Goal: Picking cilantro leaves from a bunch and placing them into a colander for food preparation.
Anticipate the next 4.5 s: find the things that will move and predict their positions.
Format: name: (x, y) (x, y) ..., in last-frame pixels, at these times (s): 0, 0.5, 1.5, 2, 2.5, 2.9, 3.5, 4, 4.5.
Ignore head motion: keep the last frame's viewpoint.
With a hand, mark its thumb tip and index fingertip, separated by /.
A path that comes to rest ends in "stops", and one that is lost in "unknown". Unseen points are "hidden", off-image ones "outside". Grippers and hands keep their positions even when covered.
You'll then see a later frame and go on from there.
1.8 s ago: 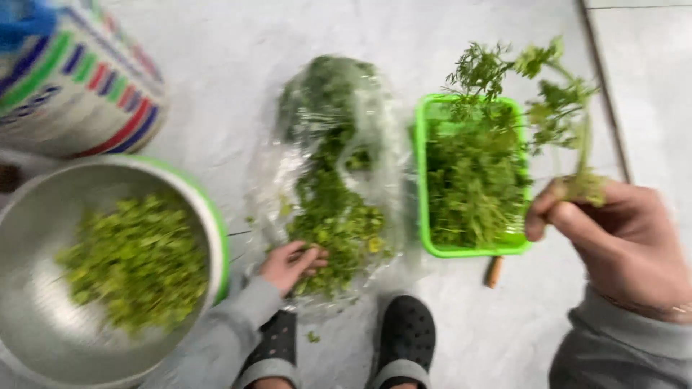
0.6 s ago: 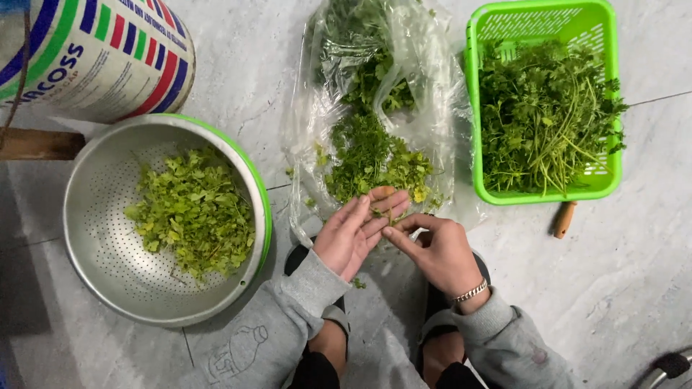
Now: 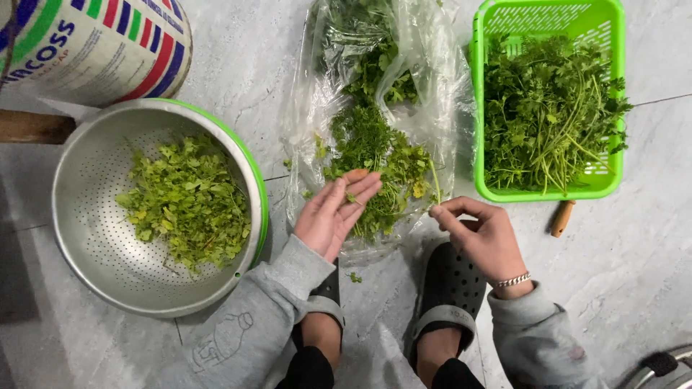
left hand: (337, 179)/(363, 169) (334, 180)/(357, 174) (336, 221)/(333, 219) (352, 235)/(341, 242) (358, 238)/(346, 250) (363, 249)/(360, 250) (395, 217)/(394, 201) (328, 211)/(324, 203) (346, 221)/(333, 203)
right hand: (437, 211)/(436, 215) (456, 198)/(463, 188) (548, 169)/(587, 138) (369, 235)/(384, 239) (390, 238)/(392, 244) (408, 226)/(405, 227) (498, 204)/(495, 202) (582, 149)/(617, 119) (396, 222)/(394, 211)

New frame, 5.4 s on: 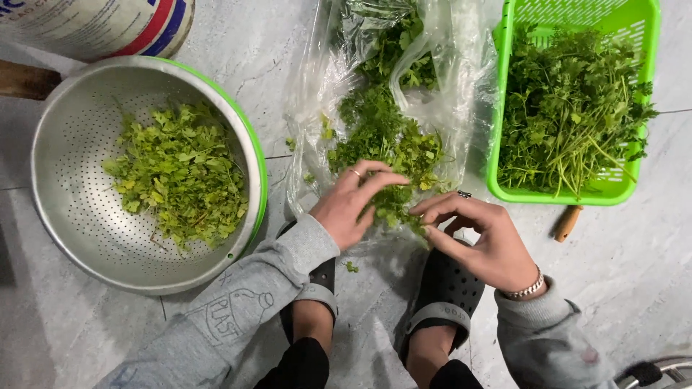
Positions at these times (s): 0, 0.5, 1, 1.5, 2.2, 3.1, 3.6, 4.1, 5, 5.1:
leafy cilantro sprig: (398, 207) (406, 195) (381, 200) (376, 202) hidden hidden hidden hidden hidden hidden
small cilantro sprig: hidden hidden hidden hidden hidden (404, 202) (315, 137) hidden hidden hidden
cilantro sprig with a yellow leaf: hidden hidden hidden hidden hidden hidden hidden (387, 194) (396, 192) (401, 198)
left hand: (367, 205)/(403, 180) (393, 208)/(392, 197) (402, 217)/(383, 194) (347, 168)/(360, 168) (348, 206)/(366, 176) (394, 244)/(398, 232) (322, 177)/(330, 171) (354, 190)/(358, 192) (385, 207)/(386, 204) (391, 214)/(393, 208)
right hand: (425, 231)/(424, 224) (455, 186)/(447, 172) (423, 218)/(419, 206) (433, 234)/(426, 218) (440, 245)/(438, 226) (408, 231)/(407, 218) (417, 205)/(424, 208) (409, 215)/(406, 210) (423, 215)/(421, 210) (409, 230)/(410, 221)

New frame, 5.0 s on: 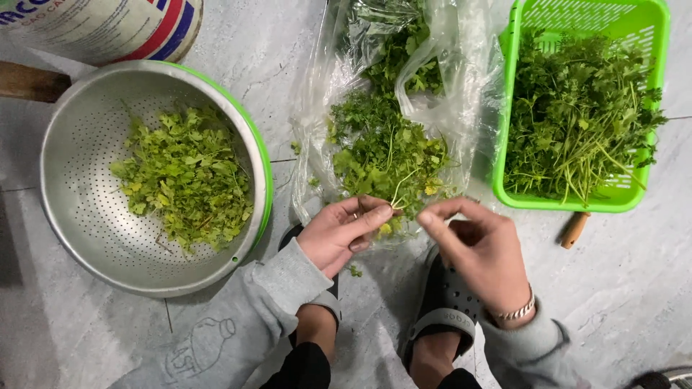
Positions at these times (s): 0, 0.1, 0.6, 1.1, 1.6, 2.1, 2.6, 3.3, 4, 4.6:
cilantro sprig with a yellow leaf: (398, 197) (402, 202) (414, 223) (433, 239) (441, 241) (470, 234) (455, 246) (436, 253) (550, 215) (647, 235)
small cilantro sprig: hidden hidden hidden hidden hidden hidden hidden (441, 178) (400, 119) hidden
left hand: (387, 211)/(387, 208) (393, 218)/(395, 213) (399, 246)/(407, 236) (402, 231)/(411, 198) (389, 228)/(397, 199) (350, 191)/(351, 179) (428, 235)/(455, 222) (412, 216)/(418, 206) (419, 148)/(431, 155) (609, 169)/(618, 158)
right hand: (425, 220)/(423, 215) (410, 235)/(412, 226) (427, 258)/(422, 253) (450, 256)/(432, 255) (467, 247)/(445, 249) (494, 232)/(461, 235) (455, 257)/(438, 254) (440, 240)/(423, 241) (608, 205)/(566, 195) outside/(656, 214)

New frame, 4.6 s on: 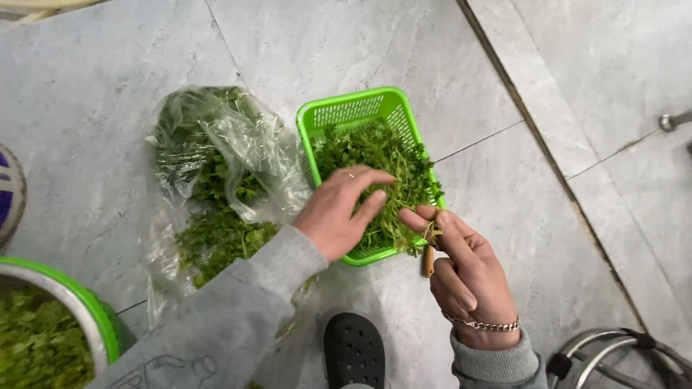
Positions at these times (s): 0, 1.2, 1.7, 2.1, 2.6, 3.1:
cilantro sprig with a yellow leaf: (424, 232) (301, 287) (294, 282) (290, 271) hidden hidden
short cilantro stem with leaves: hidden (221, 316) (173, 350) (206, 341) (235, 324) (249, 310)
left hand: (380, 196)/(389, 183) (223, 329)/(222, 311) (164, 350)/(171, 325) (181, 328)/(199, 308) (208, 311)/(224, 294) (229, 308)/(244, 289)
right hand: (454, 220)/(422, 215) (323, 267)/(302, 269) (319, 259)/(300, 262) (301, 253)/(285, 248) (269, 325)/(267, 312) (260, 331)/(255, 306)

